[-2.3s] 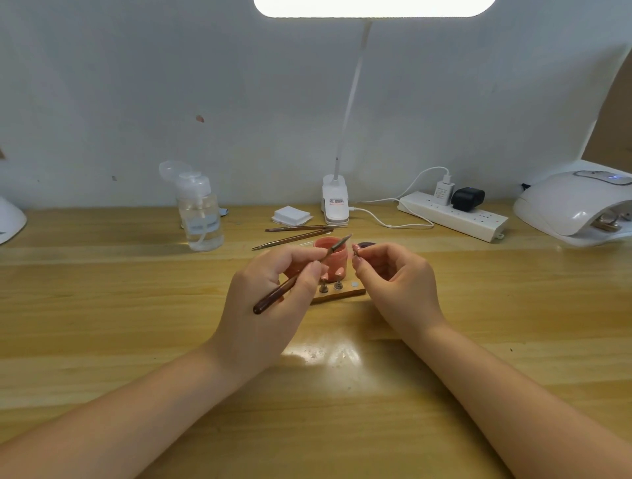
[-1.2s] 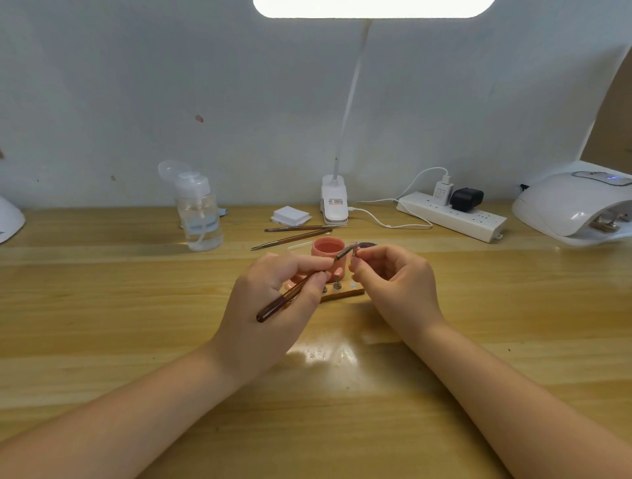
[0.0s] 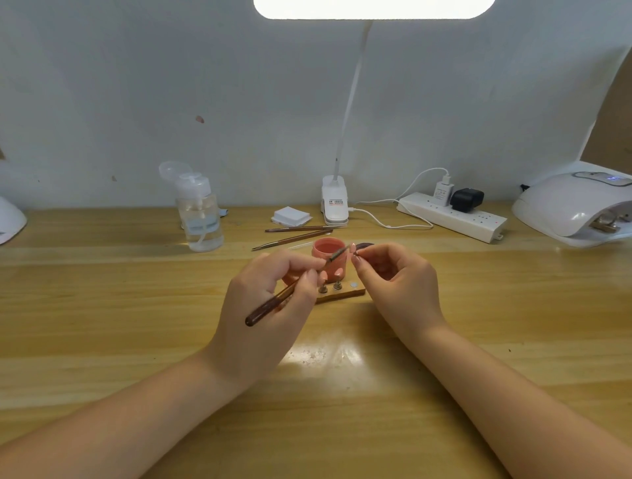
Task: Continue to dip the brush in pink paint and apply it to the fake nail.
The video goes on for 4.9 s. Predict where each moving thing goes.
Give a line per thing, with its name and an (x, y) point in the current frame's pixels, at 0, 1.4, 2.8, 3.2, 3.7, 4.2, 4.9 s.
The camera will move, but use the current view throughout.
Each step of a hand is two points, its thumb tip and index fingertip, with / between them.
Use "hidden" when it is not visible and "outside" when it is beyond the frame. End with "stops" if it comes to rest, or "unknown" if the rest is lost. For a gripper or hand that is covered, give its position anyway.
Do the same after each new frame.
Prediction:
brown nail art brush: (297, 284) (302, 284) (270, 268) (299, 283) (294, 291) (305, 286) (293, 291)
pink fake nail on metal stand: (354, 250) (353, 251) (353, 271) (354, 254) stops
left hand: (315, 270)/(330, 264) (321, 276)/(337, 271) (280, 256)/(291, 250) (317, 275)/(330, 253) (312, 279)/(325, 274) (320, 280)/(334, 268) (312, 278)/(328, 276)
right hand: (355, 260)/(355, 256) (353, 263)/(353, 258) (349, 271)/(351, 274) (358, 262)/(353, 255) stops

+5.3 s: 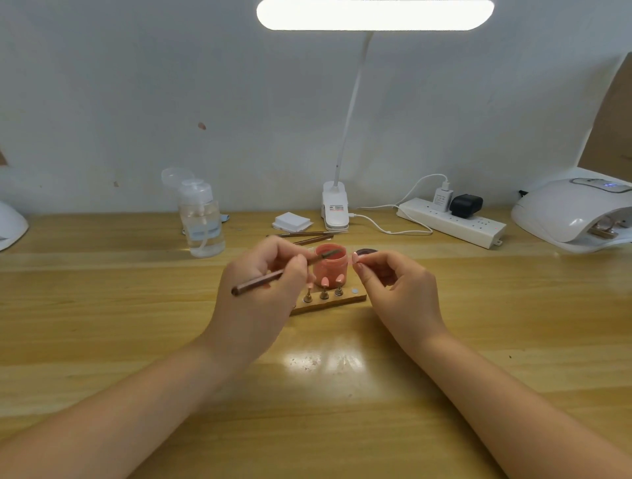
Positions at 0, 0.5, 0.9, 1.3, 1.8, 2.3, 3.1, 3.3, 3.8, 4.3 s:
brown nail art brush: (284, 272) (315, 226) (267, 221) (290, 259) (302, 285) (294, 291) (303, 291) (300, 288) (295, 292) (299, 296)
left hand: (303, 256)/(316, 261) (323, 224)/(327, 235) (270, 222)/(279, 226) (305, 252)/(320, 245) (323, 276)/(335, 265) (314, 276)/(328, 271) (320, 284)/(333, 275) (320, 277)/(331, 270) (314, 280)/(326, 274) (317, 287)/(331, 280)

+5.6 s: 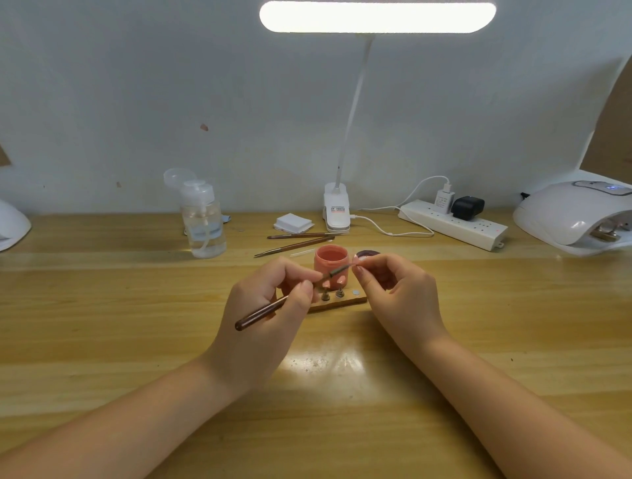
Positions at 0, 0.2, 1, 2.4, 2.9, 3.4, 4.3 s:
brown nail art brush: (293, 295) (297, 297) (296, 288) (273, 283) (271, 284) (255, 266) (467, 262)
pink fake nail on metal stand: (354, 262) (355, 262) (354, 261) (356, 282) (360, 285) (379, 286) hidden
wooden holder with fake nails: (327, 302) (327, 302) (327, 302) (327, 302) (327, 302) (342, 298) outside
left hand: (315, 280)/(326, 277) (316, 283)/(329, 281) (316, 277)/(326, 272) (285, 271)/(299, 262) (288, 271)/(298, 263) (266, 251)/(280, 242) (475, 253)/(490, 250)
right hand: (356, 272)/(356, 264) (356, 272)/(355, 264) (357, 271)/(356, 265) (354, 276)/(354, 279) (349, 286)/(358, 274) (371, 307)/(382, 295) outside

